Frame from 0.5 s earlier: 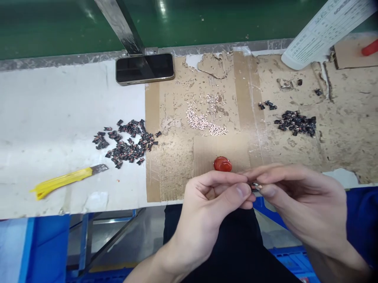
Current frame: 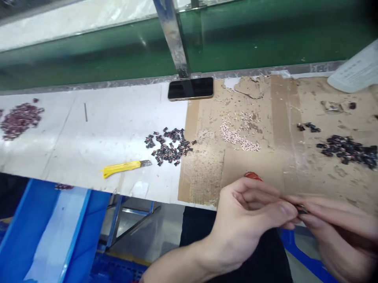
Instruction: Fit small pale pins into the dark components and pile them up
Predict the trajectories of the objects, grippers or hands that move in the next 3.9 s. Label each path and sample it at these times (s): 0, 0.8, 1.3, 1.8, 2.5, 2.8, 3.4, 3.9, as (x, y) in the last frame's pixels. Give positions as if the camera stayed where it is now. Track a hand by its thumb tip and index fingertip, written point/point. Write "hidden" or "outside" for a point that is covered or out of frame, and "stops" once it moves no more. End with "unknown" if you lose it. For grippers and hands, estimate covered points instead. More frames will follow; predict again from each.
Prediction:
small dark component: hidden hidden (208, 160) hidden hidden hidden hidden (261, 194)
small pale pin: hidden hidden hidden (276, 174) hidden hidden (258, 187) (278, 199)
left hand: (314, 220)/(278, 196) (193, 144)/(201, 138) (211, 162)/(207, 160) (262, 174)/(271, 170) (259, 182)/(268, 184) (260, 196)/(269, 195) (219, 181)/(226, 174) (268, 203)/(262, 189)

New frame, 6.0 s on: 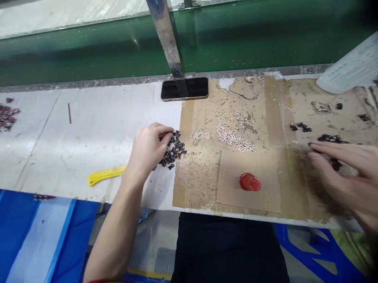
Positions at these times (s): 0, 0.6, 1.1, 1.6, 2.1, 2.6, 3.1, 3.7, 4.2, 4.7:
small dark component: hidden (189, 150) hidden hidden hidden hidden hidden hidden (262, 193) (273, 201)
small pale pin: hidden hidden (258, 147) (260, 175) (264, 183) (269, 191) (264, 189) (261, 188) (282, 197) (281, 202)
left hand: (171, 134)/(177, 133) (194, 155)/(191, 142) (231, 162)/(238, 157) (255, 175)/(263, 172) (253, 175)/(263, 175) (261, 191)/(268, 196) (263, 206)/(275, 206) (222, 183)/(227, 175) (261, 197)/(265, 189) (269, 204)/(273, 194)
right hand: (300, 153)/(300, 143) (240, 137)/(234, 141) (256, 150)/(258, 142) (260, 179)/(268, 160) (260, 175)/(268, 157) (265, 192)/(267, 194) (270, 201)/(272, 208) (264, 191)/(263, 188) (279, 195)/(279, 201) (282, 199)/(282, 206)

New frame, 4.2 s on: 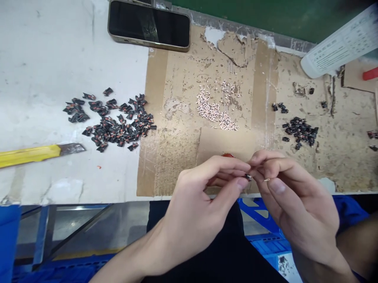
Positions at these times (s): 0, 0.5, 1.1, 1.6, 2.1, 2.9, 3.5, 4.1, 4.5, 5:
small dark component: (248, 178) (261, 186) (261, 187) hidden hidden hidden hidden hidden hidden hidden
small pale pin: hidden hidden hidden hidden hidden hidden hidden (260, 176) (247, 173) (238, 171)
left hand: (245, 181)/(254, 173) (253, 189)/(263, 179) (260, 190)/(266, 199) (253, 186)/(247, 154) (81, 111)/(93, 107) (137, 130)/(130, 115) (256, 162)/(270, 162) (249, 175)/(252, 181) (210, 168)/(219, 164) (200, 164)/(212, 156)
right hand: (263, 178)/(263, 185) (268, 183)/(269, 191) (270, 190)/(273, 194) unknown

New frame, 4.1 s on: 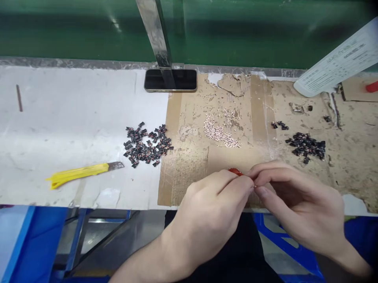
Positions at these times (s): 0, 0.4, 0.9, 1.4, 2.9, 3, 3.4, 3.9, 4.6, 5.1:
small pale pin: (255, 186) (250, 186) (242, 184) (257, 191) hidden hidden hidden hidden hidden hidden
small dark component: hidden hidden hidden hidden hidden hidden hidden (150, 158) (155, 154) (187, 157)
left hand: (246, 186)/(250, 191) (215, 180)/(222, 177) (207, 177)/(215, 170) (248, 189)/(248, 187) (185, 175)/(186, 164) (149, 166)/(150, 157) (141, 160)/(146, 156) (148, 164)/(140, 150) (151, 158)/(156, 148) (187, 159)/(189, 154)
right hand: (254, 188)/(254, 189) (252, 186)/(251, 187) (246, 184)/(244, 184) (256, 189)/(256, 193) unknown

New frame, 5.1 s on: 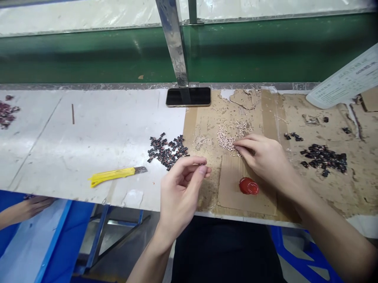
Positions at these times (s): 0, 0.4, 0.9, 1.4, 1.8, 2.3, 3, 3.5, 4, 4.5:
small dark component: (205, 164) (208, 162) hidden hidden hidden hidden (259, 202) (261, 204) (265, 206) hidden
small pale pin: hidden (240, 142) (249, 159) (259, 179) (268, 197) (254, 193) (266, 204) (265, 205) hidden hidden
left hand: (205, 167)/(207, 163) (213, 166)/(215, 159) (260, 180)/(272, 180) (262, 195)/(276, 199) (234, 192)/(246, 188) (224, 187)/(230, 180) (261, 200)/(259, 194) (262, 202)/(253, 199) (281, 218)/(248, 202) (193, 159)/(195, 155)
right hand: (239, 146)/(234, 147) (247, 144)/(244, 142) (265, 175)/(268, 167) (267, 193)/(269, 196) (269, 199)/(269, 199) (260, 196)/(256, 193) (265, 204)/(267, 206) (265, 208)/(264, 203) (266, 214)/(262, 208) unknown

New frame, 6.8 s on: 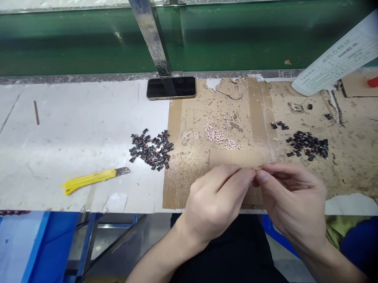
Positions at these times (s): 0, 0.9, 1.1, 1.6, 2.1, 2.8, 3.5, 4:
small dark component: hidden hidden hidden hidden (239, 188) (248, 193) (251, 195) hidden
small pale pin: hidden (258, 189) (262, 185) (245, 184) (260, 191) (253, 194) hidden hidden
left hand: (248, 177)/(256, 176) (250, 190)/(258, 194) (239, 188)/(245, 189) (209, 181)/(217, 174) (238, 192)/(241, 185) (248, 197)/(247, 193) (248, 195)/(231, 205) (229, 178)/(224, 167)
right hand: (252, 173)/(262, 167) (255, 188)/(258, 192) (260, 184)/(261, 188) (247, 185)/(246, 185) (257, 190)/(259, 194) (252, 194)/(252, 195) (248, 201)/(251, 194) unknown

